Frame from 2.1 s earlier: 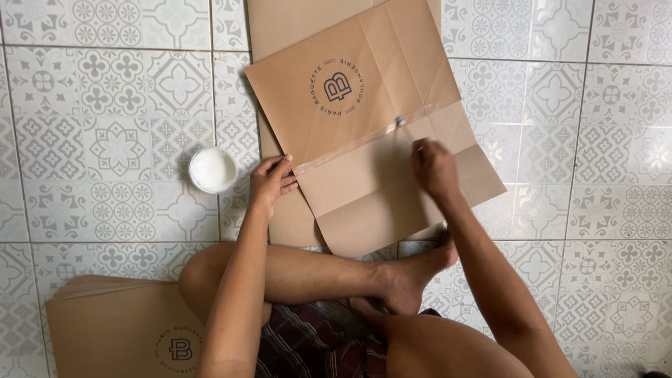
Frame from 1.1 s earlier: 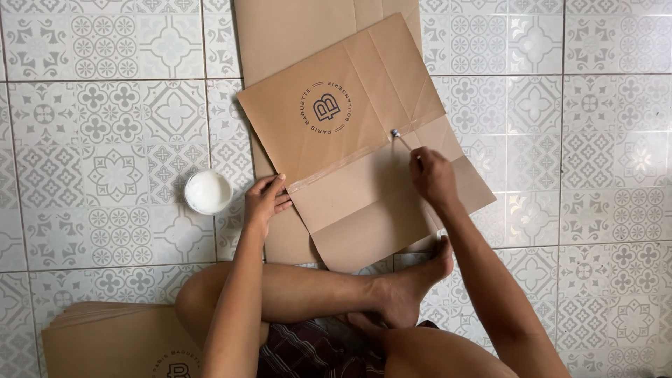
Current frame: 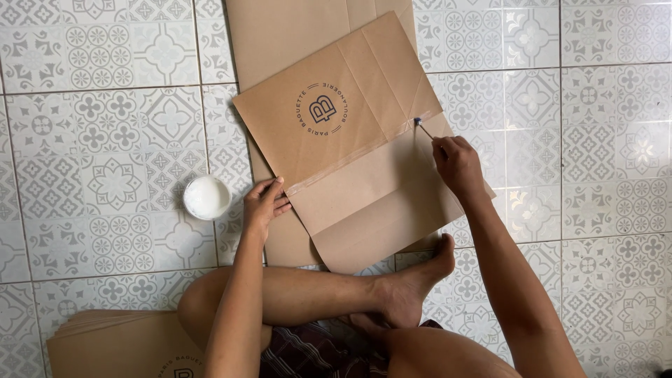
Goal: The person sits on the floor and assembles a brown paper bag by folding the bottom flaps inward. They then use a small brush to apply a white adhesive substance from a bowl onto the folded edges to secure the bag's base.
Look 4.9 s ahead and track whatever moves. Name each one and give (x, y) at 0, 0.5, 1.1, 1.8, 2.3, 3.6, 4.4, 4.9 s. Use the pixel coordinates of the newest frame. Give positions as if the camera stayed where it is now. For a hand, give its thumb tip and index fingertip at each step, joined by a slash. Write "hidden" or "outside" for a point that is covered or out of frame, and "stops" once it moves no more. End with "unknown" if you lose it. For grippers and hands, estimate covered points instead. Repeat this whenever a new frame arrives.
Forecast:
small glue brush: (428, 134) (440, 127) (444, 124) (443, 123) (419, 142) (427, 131) (360, 169) (319, 193)
right hand: (439, 142)/(436, 144) (443, 139)/(442, 139) (450, 135)/(448, 135) (450, 134)/(448, 133) (427, 152)/(428, 151) (434, 144)/(434, 144) (369, 181)/(368, 183) (330, 204)/(331, 206)

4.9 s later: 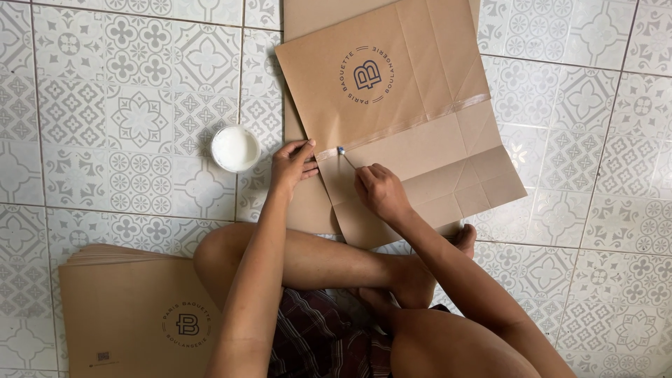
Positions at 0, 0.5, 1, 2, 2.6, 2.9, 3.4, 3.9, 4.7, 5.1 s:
small glue brush: (351, 164) (331, 167) (358, 156) (453, 122) (492, 109) (487, 110) (497, 108) (510, 110) (489, 112) (497, 108)
right hand: (360, 177)/(361, 180) (342, 177)/(343, 180) (366, 168)/(367, 171) (461, 133)/(457, 138) (499, 119)/(496, 123) (495, 119)/(493, 123) (502, 121)/(499, 125) (510, 123)/(508, 126) (496, 124)/(495, 128) (498, 123)/(498, 126)

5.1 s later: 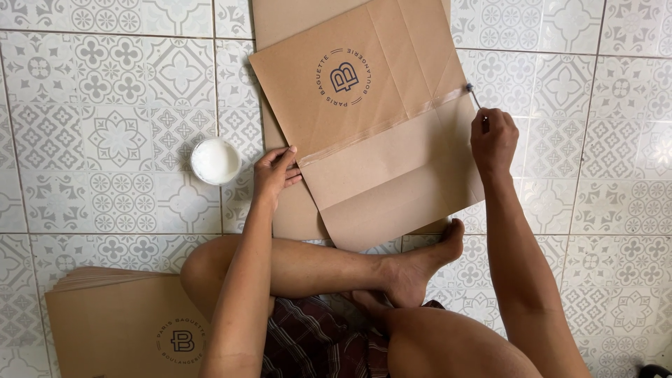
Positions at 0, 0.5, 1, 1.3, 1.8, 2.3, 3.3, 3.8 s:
small glue brush: (476, 101) (443, 117) (372, 150) (334, 167) (314, 176) (316, 172) (384, 143) (439, 116)
right hand: (479, 115)/(479, 118) (449, 130)/(449, 132) (378, 165)/(378, 165) (345, 181)/(346, 185) (325, 186)/(325, 186) (325, 182)/(325, 183) (393, 155)/(393, 155) (447, 128)/(446, 131)

